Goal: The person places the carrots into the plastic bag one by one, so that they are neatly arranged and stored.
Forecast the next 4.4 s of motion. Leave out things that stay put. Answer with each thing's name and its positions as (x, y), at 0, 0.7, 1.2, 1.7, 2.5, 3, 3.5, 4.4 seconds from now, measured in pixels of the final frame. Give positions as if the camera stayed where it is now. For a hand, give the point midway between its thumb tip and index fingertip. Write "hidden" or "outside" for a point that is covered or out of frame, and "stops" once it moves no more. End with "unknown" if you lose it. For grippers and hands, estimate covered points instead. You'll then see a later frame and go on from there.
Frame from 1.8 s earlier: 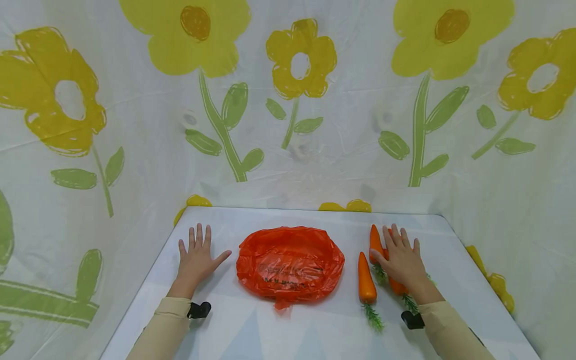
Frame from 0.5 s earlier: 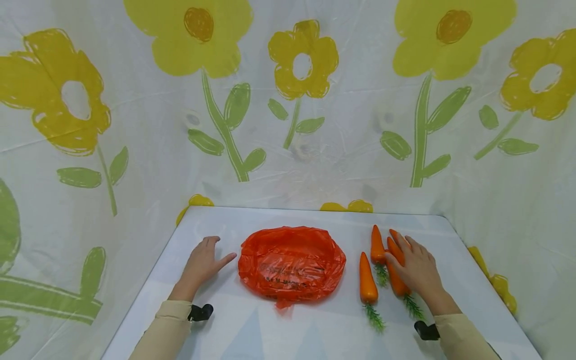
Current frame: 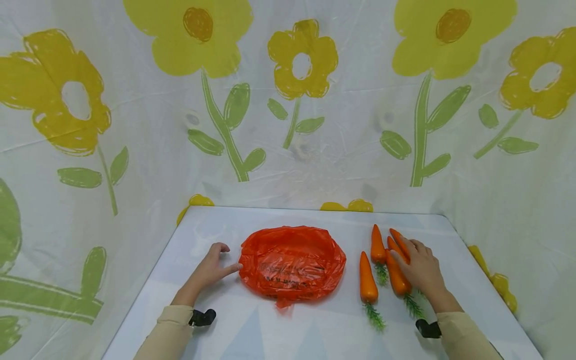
orange toy carrot with green leaves: (400, 243) (400, 243) (404, 245) (404, 245) (412, 247) stops
left hand: (233, 259) (241, 262) (247, 262) (249, 262) (251, 267) stops
right hand: (396, 248) (404, 248) (409, 250) (411, 254) stops

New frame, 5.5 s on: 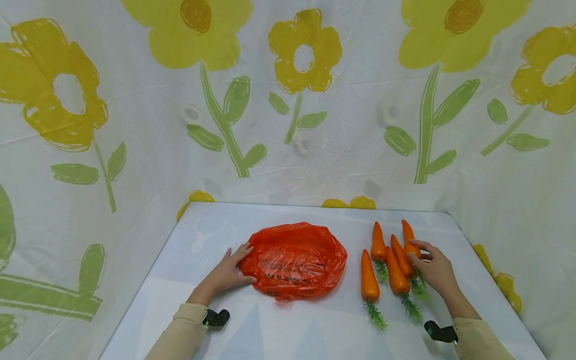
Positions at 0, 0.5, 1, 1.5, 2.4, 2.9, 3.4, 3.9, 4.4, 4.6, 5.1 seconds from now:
orange toy carrot with green leaves: (410, 240) (408, 240) (404, 239) (396, 239) (377, 241) (365, 241) (355, 241) (347, 241) (340, 243) (336, 244) (329, 246)
right hand: (408, 249) (406, 248) (402, 247) (395, 247) (377, 249) (366, 250) (356, 252) (348, 252) (340, 254) (337, 255) (329, 258)

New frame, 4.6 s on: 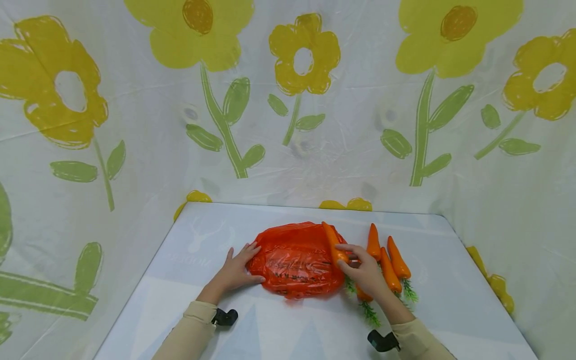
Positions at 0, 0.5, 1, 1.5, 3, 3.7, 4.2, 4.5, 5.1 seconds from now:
orange toy carrot with green leaves: (334, 244) (327, 247) (322, 250) (313, 253) (296, 256) (287, 257) (280, 257) (278, 256) (273, 257)
right hand: (335, 256) (327, 258) (322, 260) (313, 261) (295, 265) (285, 265) (277, 264) (274, 262) (267, 264)

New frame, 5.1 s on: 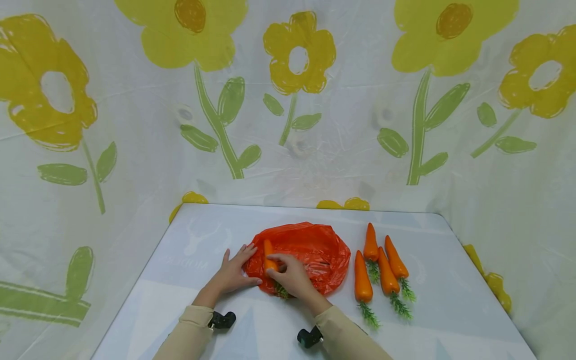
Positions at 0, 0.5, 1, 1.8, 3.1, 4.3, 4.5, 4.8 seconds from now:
right hand: (264, 265) (264, 267) (263, 267) (267, 263) (277, 264) (292, 262) (294, 262) (300, 264)

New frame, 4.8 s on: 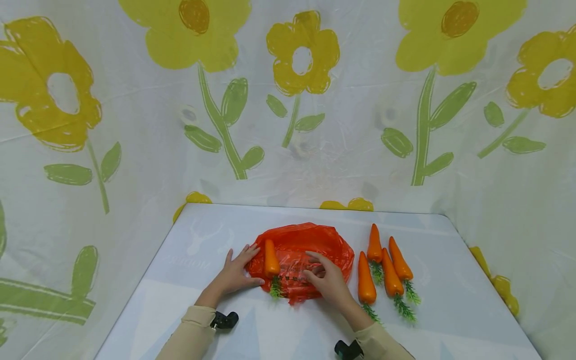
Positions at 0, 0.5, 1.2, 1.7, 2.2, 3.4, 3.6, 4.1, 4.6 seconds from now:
right hand: (303, 264) (309, 264) (321, 263) (329, 261) (338, 261) (358, 259) (363, 258) (374, 258) (381, 256)

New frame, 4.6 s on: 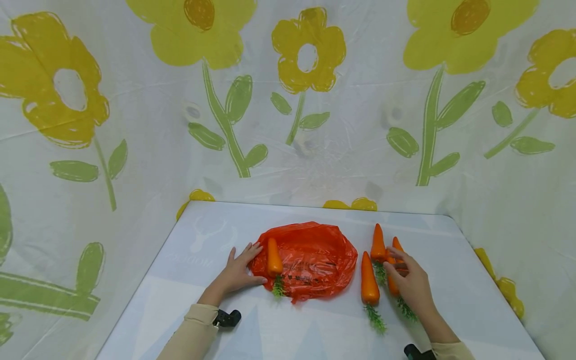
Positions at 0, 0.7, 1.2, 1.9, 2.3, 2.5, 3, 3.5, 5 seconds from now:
orange toy carrot with green leaves: (399, 249) (399, 249) (399, 249) (402, 259) (402, 259) (405, 260) (411, 262) stops
right hand: (385, 256) (398, 254) (404, 258) (400, 264) (401, 266) (402, 267) (409, 268) (413, 269) (416, 263)

